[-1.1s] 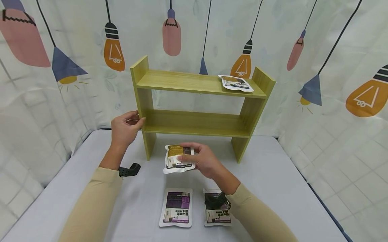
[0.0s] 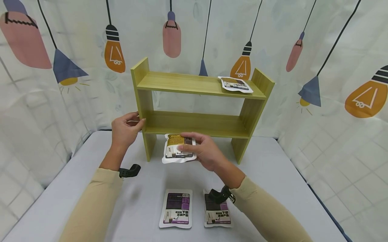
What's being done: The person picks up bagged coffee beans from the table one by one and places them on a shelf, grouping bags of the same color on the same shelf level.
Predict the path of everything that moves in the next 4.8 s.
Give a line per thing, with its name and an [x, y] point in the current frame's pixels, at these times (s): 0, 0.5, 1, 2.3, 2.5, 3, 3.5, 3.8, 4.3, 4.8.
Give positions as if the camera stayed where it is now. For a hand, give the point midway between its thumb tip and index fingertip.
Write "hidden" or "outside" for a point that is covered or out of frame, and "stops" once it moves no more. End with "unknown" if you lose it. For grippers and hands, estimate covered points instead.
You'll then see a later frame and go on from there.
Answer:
yellow and white coffee bean bag: [179, 148] [177, 145] [175, 143] [173, 128] [173, 126] [172, 120] [172, 114] [173, 111] [172, 106] [172, 99]
right hand: [173, 142] [172, 139] [169, 136] [168, 121] [167, 118] [166, 113] [167, 108] [168, 104] [167, 98] [167, 92]

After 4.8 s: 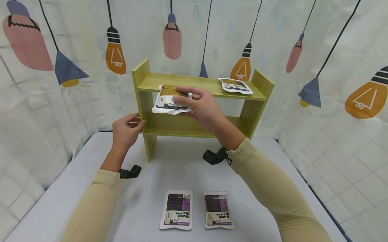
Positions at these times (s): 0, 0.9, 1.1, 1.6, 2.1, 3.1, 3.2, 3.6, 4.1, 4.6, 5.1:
yellow and white coffee bean bag: [172, 100] [169, 95] [169, 94] [169, 93] [170, 92] [169, 90] [169, 90] [169, 89] [168, 87] stops
right hand: [167, 93] [165, 89] [165, 88] [164, 90] [164, 91] [164, 90] [164, 89] [163, 88] [163, 86] [163, 85] [162, 83]

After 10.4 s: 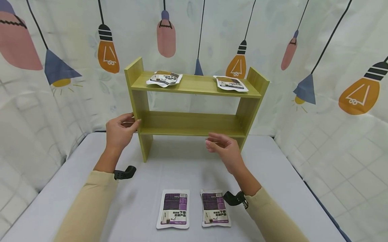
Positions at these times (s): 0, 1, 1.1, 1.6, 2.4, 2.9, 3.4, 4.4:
right hand: [201, 139] [205, 164] [205, 166] [207, 176] [210, 192] [210, 200] [206, 207] [207, 206]

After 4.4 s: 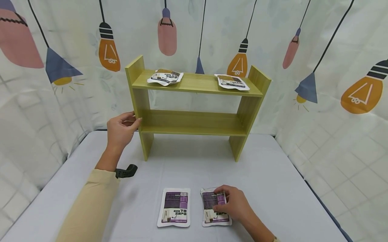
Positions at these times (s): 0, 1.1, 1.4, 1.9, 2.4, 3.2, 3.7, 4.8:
purple and white coffee bean bag: [215, 207] [215, 207] [215, 207] [215, 206] [215, 206] [215, 205] [213, 203] [214, 194]
right hand: [208, 204] [207, 205] [206, 205] [206, 205] [206, 205] [206, 204] [206, 203] [207, 192]

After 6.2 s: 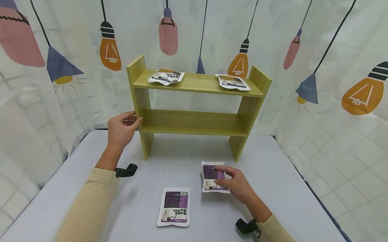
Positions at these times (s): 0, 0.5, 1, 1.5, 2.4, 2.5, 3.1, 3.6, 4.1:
purple and white coffee bean bag: [215, 177] [216, 172] [216, 168] [217, 165] [220, 160] [220, 158] [222, 154] [223, 149] [224, 145]
right hand: [209, 177] [210, 171] [211, 167] [212, 164] [216, 159] [217, 158] [218, 154] [219, 149] [220, 145]

